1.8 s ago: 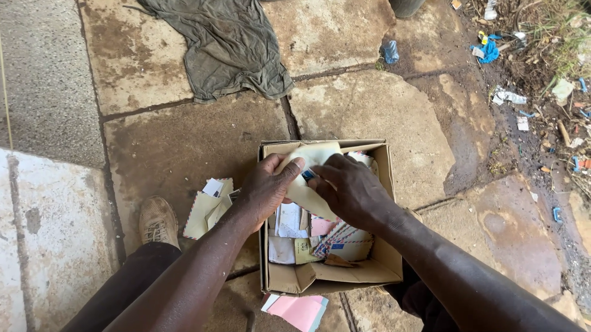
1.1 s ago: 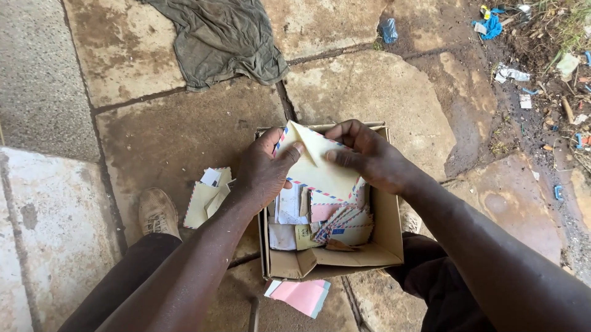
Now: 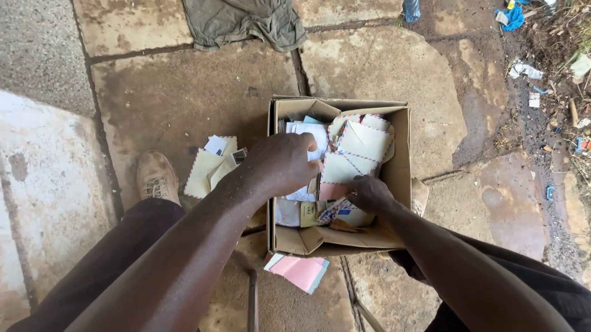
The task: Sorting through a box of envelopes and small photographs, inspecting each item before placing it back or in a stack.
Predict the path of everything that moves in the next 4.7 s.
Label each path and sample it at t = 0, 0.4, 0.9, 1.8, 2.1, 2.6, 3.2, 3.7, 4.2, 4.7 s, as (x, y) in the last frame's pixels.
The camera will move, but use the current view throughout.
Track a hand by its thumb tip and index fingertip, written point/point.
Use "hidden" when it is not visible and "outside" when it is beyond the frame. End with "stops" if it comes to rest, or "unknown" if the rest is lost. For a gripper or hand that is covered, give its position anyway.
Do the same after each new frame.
airmail envelope with small handwriting: (347, 170) (341, 173) (390, 136) (387, 130) (370, 114) (381, 136) (347, 128) (375, 119) (349, 116) (348, 117)
small portrait photograph: hidden hidden hidden hidden hidden hidden (339, 124) (331, 132) (319, 136) (327, 132)
left hand: (313, 160)/(310, 146) (307, 155)/(292, 162) (311, 175)/(321, 147) (311, 135)/(313, 154) (295, 126)/(304, 132) (308, 123)/(303, 116) (282, 114)/(288, 109) (293, 117)/(294, 111) (300, 127)/(293, 112) (301, 132)/(295, 116)
right hand: (350, 196)/(347, 195) (367, 153)/(363, 149) (374, 142)/(360, 131) (338, 157)/(342, 145) (342, 153)/(335, 131) (335, 153)/(329, 149) (346, 141)/(350, 149) (346, 145)/(349, 144) (329, 156)/(333, 148) (340, 145)/(338, 137)

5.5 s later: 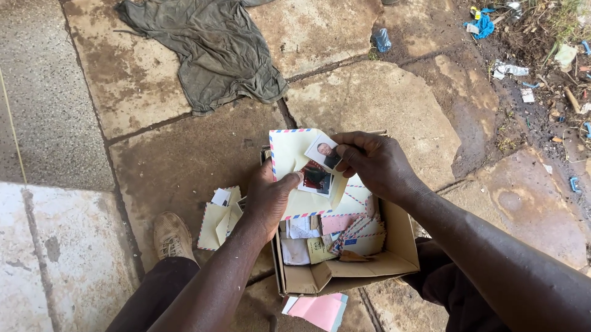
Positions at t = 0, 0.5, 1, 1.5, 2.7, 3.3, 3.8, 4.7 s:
small portrait photograph: (324, 151) (316, 181) (324, 162) (320, 161) hidden hidden hidden hidden
left hand: (301, 176)/(294, 163) (300, 178)/(293, 164) (273, 159)/(284, 157) (272, 158)/(288, 155) (275, 155)/(289, 156) (298, 160)/(291, 153) (292, 166)/(285, 166) (306, 195)/(297, 170)
right hand: (343, 151)/(335, 142) (322, 180)/(320, 167) (332, 161)/(332, 159) (328, 159)/(330, 158) (311, 171)/(313, 173) (329, 154)/(313, 150) (326, 151)/(328, 151) (344, 165)/(350, 154)

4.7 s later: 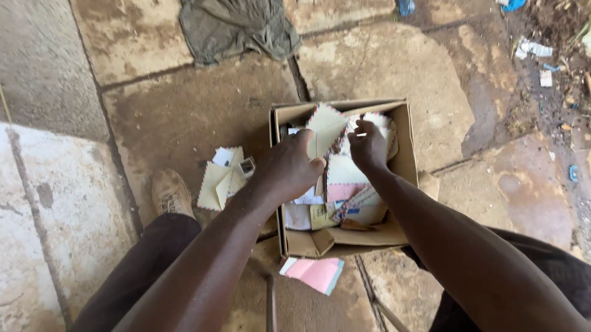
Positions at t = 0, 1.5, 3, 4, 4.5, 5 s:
cream airmail envelope with pointed flap: (345, 170) (341, 148) (380, 130) (357, 123) (336, 124) outside
left hand: (316, 161)/(307, 134) (320, 163)/(308, 151) (314, 152)/(314, 121) (314, 141)/(308, 139) (314, 169)/(304, 152) (316, 176)/(311, 159)
right hand: (351, 136)/(358, 125) (357, 136)/(360, 133) (359, 147)/(359, 139) (351, 111)/(345, 112) (341, 118)/(358, 108) (370, 203)/(365, 187)

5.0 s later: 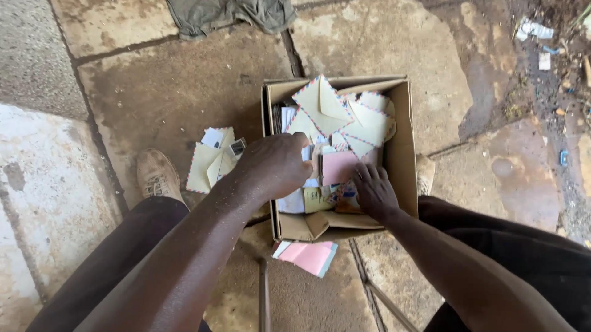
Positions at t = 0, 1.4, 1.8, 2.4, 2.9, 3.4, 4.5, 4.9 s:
stack of airmail envelopes: (351, 194) outside outside outside stops
left hand: (305, 163)/(300, 145) outside outside outside outside outside outside outside
right hand: (361, 192)/(356, 175) outside outside outside outside outside outside outside

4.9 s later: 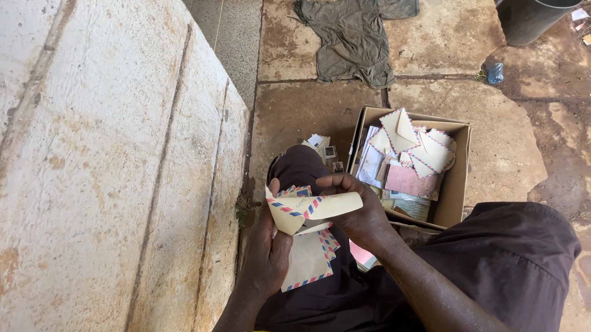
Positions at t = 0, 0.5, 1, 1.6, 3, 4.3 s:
stack of airmail envelopes: (310, 255) (310, 255) (281, 233) (295, 229) (304, 260) (304, 260)
yellowed airmail envelope: (305, 209) (296, 203) (364, 135) (309, 148) stops
cream airmail envelope: (305, 262) (305, 262) (285, 247) (291, 240) (319, 172) (306, 219)
left hand: (286, 230)/(277, 183) (287, 211)/(274, 191) (281, 230)/(285, 214) (277, 242)/(294, 233) (261, 208)/(253, 200) (290, 215)/(276, 177)
right hand: (318, 212)/(319, 184) (321, 197)/(314, 189) (364, 151)/(363, 152) (325, 179)/(318, 174) (341, 185)/(334, 179) (315, 217)/(312, 195)

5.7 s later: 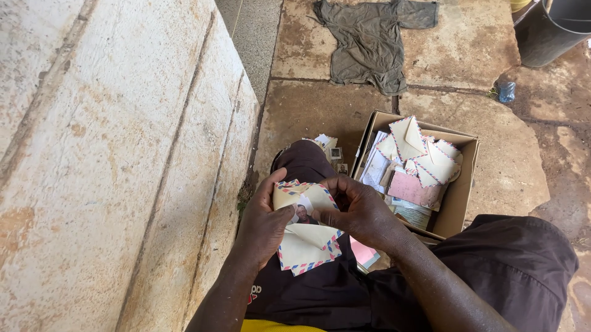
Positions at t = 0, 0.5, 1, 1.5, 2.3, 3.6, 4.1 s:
stack of airmail envelopes: (309, 249) (309, 249) (306, 229) (308, 227) (296, 232) (307, 259) (307, 259)
cream airmail envelope: (307, 212) (307, 216) (351, 168) (402, 160) (431, 166) stops
airmail envelope with large handwriting: (305, 251) (305, 251) (301, 223) (305, 219) (340, 221) (324, 193) (315, 199)
left hand: (291, 208)/(283, 167) (309, 211)/(285, 168) (280, 186)/(274, 166) (296, 227)/(273, 188) (300, 242)/(309, 223) (283, 211)/(256, 177) (275, 199)/(265, 180)
right hand: (316, 217)/(317, 194) (319, 222)/(315, 197) (360, 166)/(367, 159) (402, 155)/(405, 139) (325, 193)/(319, 190) (321, 198)/(319, 184) (311, 213)/(313, 205)

